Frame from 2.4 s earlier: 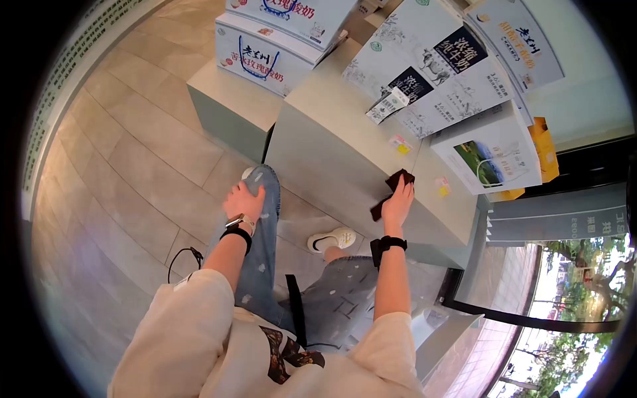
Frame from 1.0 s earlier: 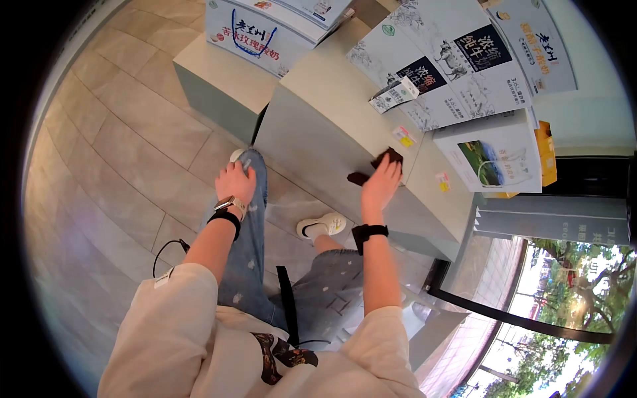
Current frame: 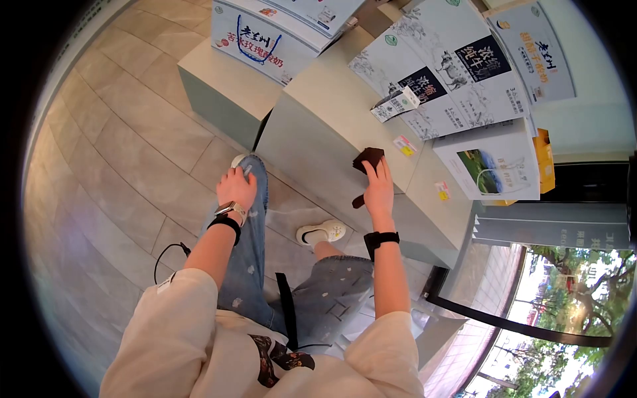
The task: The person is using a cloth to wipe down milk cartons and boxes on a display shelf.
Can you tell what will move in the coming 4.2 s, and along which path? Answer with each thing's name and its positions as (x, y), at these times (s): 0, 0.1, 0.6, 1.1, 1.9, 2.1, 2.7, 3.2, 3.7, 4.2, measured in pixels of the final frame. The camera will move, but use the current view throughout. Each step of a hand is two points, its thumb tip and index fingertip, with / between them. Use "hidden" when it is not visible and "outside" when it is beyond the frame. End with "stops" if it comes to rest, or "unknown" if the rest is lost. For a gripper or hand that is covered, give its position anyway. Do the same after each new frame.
dark brown cloth: (366, 162) (366, 163) (329, 126) (286, 91) (410, 234) (414, 183) (408, 167) (413, 172) (419, 164) (417, 174)
right hand: (374, 183)/(366, 162) (372, 182)/(366, 162) (334, 150)/(326, 130) (290, 117)/(281, 93) (426, 218)/(432, 210) (418, 187)/(427, 172) (415, 166)/(419, 159) (408, 180)/(418, 174) (417, 170)/(424, 166) (410, 182)/(418, 177)

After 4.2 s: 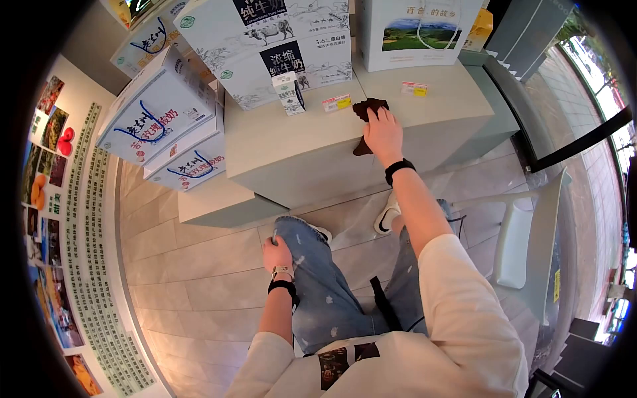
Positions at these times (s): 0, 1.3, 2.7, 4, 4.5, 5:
dark brown cloth: (366, 110) (370, 111) (403, 109) stops
right hand: (370, 123)/(371, 110) (378, 116)/(378, 107) (400, 123)/(403, 107) stops

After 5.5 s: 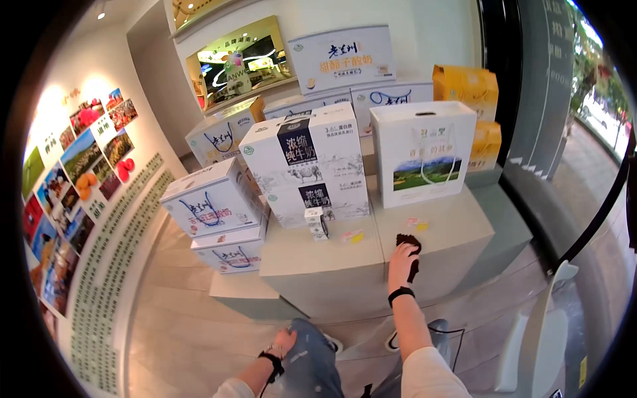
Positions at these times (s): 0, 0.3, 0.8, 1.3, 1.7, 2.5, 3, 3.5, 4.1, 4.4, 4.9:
dark brown cloth: (410, 246) (411, 247) (411, 248) (410, 247) (379, 341) outside (321, 384) outside (318, 390) (325, 391) (320, 382)
small white and navy milk carton: (317, 224) (317, 224) (320, 223) (326, 241) (318, 336) (287, 370) (282, 369) (283, 380) (292, 387) (303, 381) (298, 396)
left hand: (294, 331)/(289, 332) (263, 215)/(269, 216) (323, 219)/(320, 197) (326, 250)/(318, 224) (323, 351)/(290, 331) (241, 367)/(242, 334) (251, 368)/(273, 336) (236, 391)/(299, 353) outside/(303, 360) outside/(314, 361) outside/(300, 376)
right hand: (402, 254)/(409, 241) (403, 254)/(409, 244) (405, 255)/(411, 244) (404, 257)/(407, 244) (393, 342)/(399, 319) (321, 375)/(302, 362) outside/(318, 368) outside outside/(316, 383) outside (321, 397)/(311, 388)

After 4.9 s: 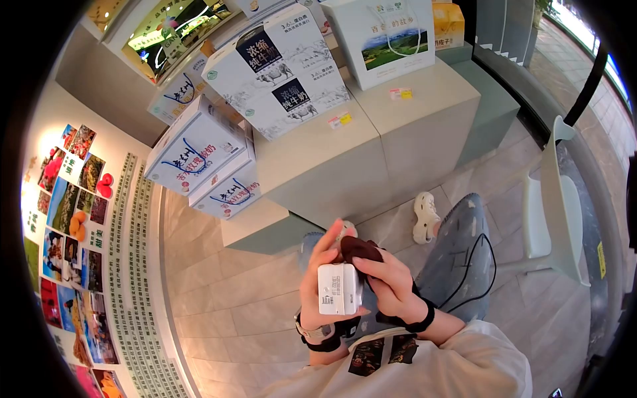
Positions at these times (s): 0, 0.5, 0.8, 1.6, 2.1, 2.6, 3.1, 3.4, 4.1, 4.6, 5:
dark brown cloth: (358, 252) (350, 269) (346, 272) (331, 249) (344, 267) (348, 282) (351, 285) (352, 289) (358, 306) (350, 300) (350, 297)
small white and navy milk carton: (340, 287) (327, 286) (293, 271) (301, 254) (287, 265) (316, 249) (345, 229) (348, 231) (338, 251) (326, 240) (328, 239)
left hand: (369, 315)/(333, 247) (314, 314)/(297, 245) (253, 278)/(268, 234) (270, 256)/(294, 235) (256, 283)/(262, 248) (329, 267)/(286, 233) (331, 254)/(317, 230) (330, 258)/(318, 233) (350, 275)/(302, 225) (296, 245)/(328, 227) (296, 242)/(330, 225)
right hand: (366, 276)/(351, 260) (358, 283)/(328, 251) (349, 268)/(324, 252) (347, 268)/(325, 250) (349, 266)/(336, 235) (349, 258)/(343, 229) (358, 253)/(338, 238) (352, 270)/(336, 246) (368, 259)/(336, 268) (351, 259)/(336, 288) (353, 255)/(337, 284)

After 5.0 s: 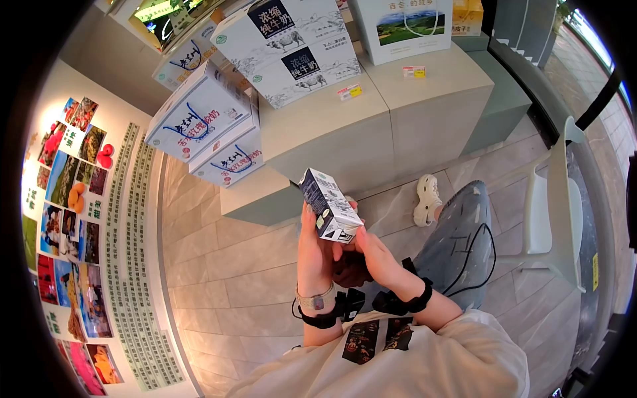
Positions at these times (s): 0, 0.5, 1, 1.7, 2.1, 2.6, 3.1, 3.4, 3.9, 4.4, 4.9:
dark brown cloth: (350, 270) (354, 275) (364, 241) hidden hidden hidden (359, 263) (366, 250) (378, 243) stops
small white and navy milk carton: (331, 206) (319, 218) (328, 243) (354, 245) (353, 242) (352, 239) (351, 237) (316, 216) (320, 218) (323, 213) (324, 212)
left hand: (298, 207)/(334, 193) (319, 238)/(306, 186) (338, 246)/(318, 210) (361, 256)/(339, 215) (362, 257)/(339, 214) (359, 254)/(339, 212) (351, 249)/(334, 208) (293, 224)/(291, 203) (294, 219)/(303, 189) (311, 217)/(316, 190) (323, 218)/(317, 190)
right hand: (357, 224)/(337, 255) (343, 254)/(327, 241) (340, 255)/(334, 214) (345, 250)/(339, 214) (345, 248)/(340, 213) (345, 247)/(340, 212) (344, 249)/(340, 213) (343, 258)/(341, 222) (338, 263)/(349, 214) (334, 258)/(354, 214) (337, 255)/(356, 212)

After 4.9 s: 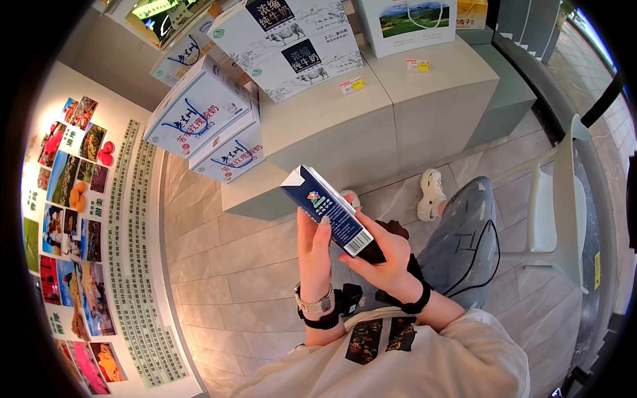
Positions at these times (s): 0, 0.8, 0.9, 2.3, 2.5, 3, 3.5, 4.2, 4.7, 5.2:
dark brown cloth: (381, 245) (387, 233) (385, 232) (388, 235) (384, 233) (367, 253) (366, 254) (366, 253) (365, 253) (384, 229)
small white and navy milk carton: (326, 211) (322, 213) (322, 212) (329, 228) (332, 225) stops
left hand: (326, 218)/(319, 188) (334, 226)/(332, 192) (330, 224)/(333, 193) (295, 220)/(315, 190) (300, 230)/(314, 187) (329, 243)/(311, 186) (329, 255)/(310, 184) (328, 242)/(321, 188) (328, 245)/(312, 185) (331, 241)/(313, 187)
right hand: (340, 255)/(360, 211) (340, 254)/(347, 227) (341, 253)/(346, 227) (332, 272)/(344, 228) (343, 260)/(345, 228) (339, 257)/(344, 224) (336, 258)/(346, 221) (338, 256)/(345, 221) (339, 254)/(343, 223) (345, 252)/(340, 228)

